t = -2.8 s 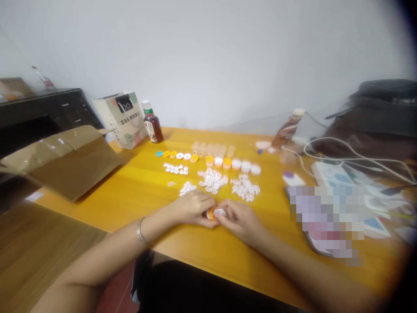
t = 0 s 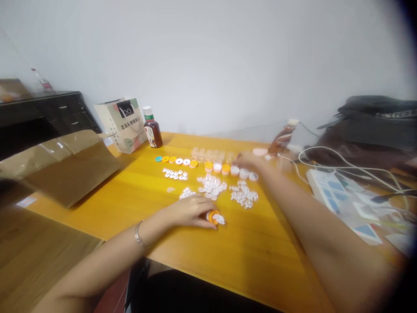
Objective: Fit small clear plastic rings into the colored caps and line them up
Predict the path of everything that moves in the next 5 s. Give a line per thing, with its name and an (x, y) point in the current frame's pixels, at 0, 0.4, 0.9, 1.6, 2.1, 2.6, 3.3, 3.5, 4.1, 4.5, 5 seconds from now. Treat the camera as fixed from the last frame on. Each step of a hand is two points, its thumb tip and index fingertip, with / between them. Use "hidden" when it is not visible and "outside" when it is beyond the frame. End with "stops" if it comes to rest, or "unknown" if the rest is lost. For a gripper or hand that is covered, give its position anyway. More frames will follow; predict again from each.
orange round cap: (214, 217) (214, 217) (210, 206) (212, 213) (216, 223) (218, 217) stops
small white plastic ring: (220, 218) (220, 217) (217, 202) (217, 208) (233, 184) (227, 191) (216, 183) (212, 187) (215, 197) (215, 197) (212, 194)
left hand: (217, 229)/(216, 214) (217, 227)/(216, 212) (217, 213)/(214, 205) (220, 218)/(209, 214) (223, 227)/(212, 218) (222, 229)/(219, 212) (215, 187)/(217, 184) (212, 193)/(211, 186) (213, 199)/(218, 194) (213, 200)/(218, 194) (210, 195)/(214, 190)
right hand: (233, 164)/(237, 163) (231, 154)/(233, 159) (215, 205)/(216, 207) (215, 210)/(217, 214) (229, 191)/(230, 200) (226, 195)/(228, 197) (218, 187)/(217, 192) (216, 189)/(213, 188) (216, 194)/(212, 199) (218, 196)/(213, 201) (215, 193)/(214, 198)

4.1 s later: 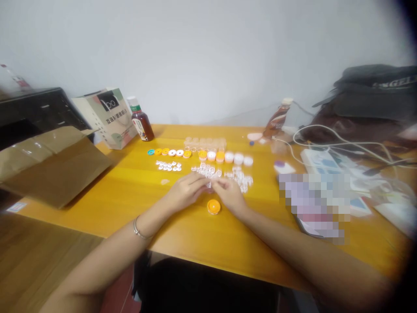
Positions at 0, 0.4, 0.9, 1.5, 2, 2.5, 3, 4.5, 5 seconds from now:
small white plastic ring: (209, 184) (209, 185) (206, 182) (176, 153) (183, 157) (194, 172) (203, 184) stops
left hand: (207, 187)/(212, 182) (208, 187)/(212, 181) (204, 183)/(208, 178) (178, 157)/(177, 151) (185, 162)/(184, 155) (196, 174)/(200, 169) (203, 186)/(203, 178) (206, 185)/(206, 194) (205, 184)/(203, 192)
right hand: (210, 182)/(206, 187) (212, 183)/(207, 189) (208, 180)/(208, 186) (209, 174)/(208, 175) (201, 169)/(199, 174) (205, 174)/(202, 173) (208, 183)/(208, 184) (212, 179)/(212, 187) (209, 179)/(208, 181)

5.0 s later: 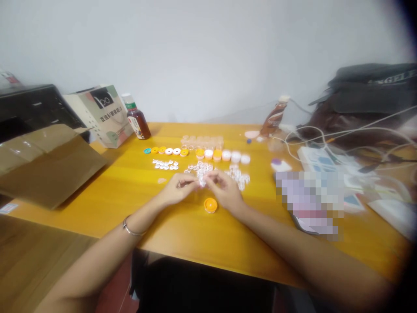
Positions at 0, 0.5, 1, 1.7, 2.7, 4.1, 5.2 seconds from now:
orange round cap: (210, 204) (210, 204) (210, 204) (210, 204) (210, 204) (213, 198) (255, 145)
white disc with center hole: hidden hidden hidden hidden hidden (231, 221) (261, 269)
small white plastic ring: (202, 182) (203, 179) (188, 167) (191, 169) hidden hidden hidden
left hand: (201, 183)/(200, 190) (200, 182)/(199, 190) (188, 165)/(189, 171) (190, 167)/(192, 174) (208, 210)/(209, 194) (205, 206)/(205, 201) (262, 278)/(272, 256)
right hand: (206, 178)/(205, 180) (208, 177)/(207, 182) (197, 170)/(197, 173) (196, 164)/(194, 166) (237, 169)/(234, 169) (218, 205)/(214, 199) (259, 143)/(257, 142)

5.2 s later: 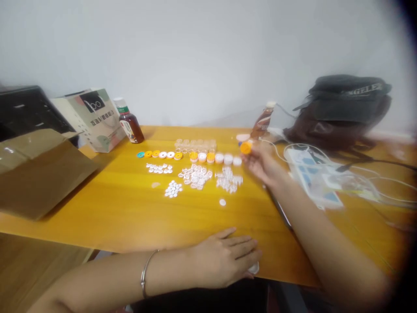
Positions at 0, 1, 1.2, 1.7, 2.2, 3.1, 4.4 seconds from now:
orange round cap: (246, 148) (237, 158) stops
white disc with center hole: (253, 267) (209, 218) (209, 218) (207, 213) (207, 212) (206, 211) (196, 207)
left hand: (255, 275)/(263, 254) (210, 224)/(214, 213) (210, 223)/(214, 213) (207, 218)/(214, 209) (222, 204)/(223, 198) (205, 207)/(207, 212) (198, 211)/(203, 205)
right hand: (249, 146)/(247, 145) (234, 162)/(237, 161) (238, 160)/(242, 158) (253, 156)/(253, 155) (265, 185)/(263, 183) (260, 184)/(265, 185) (255, 189)/(259, 190)

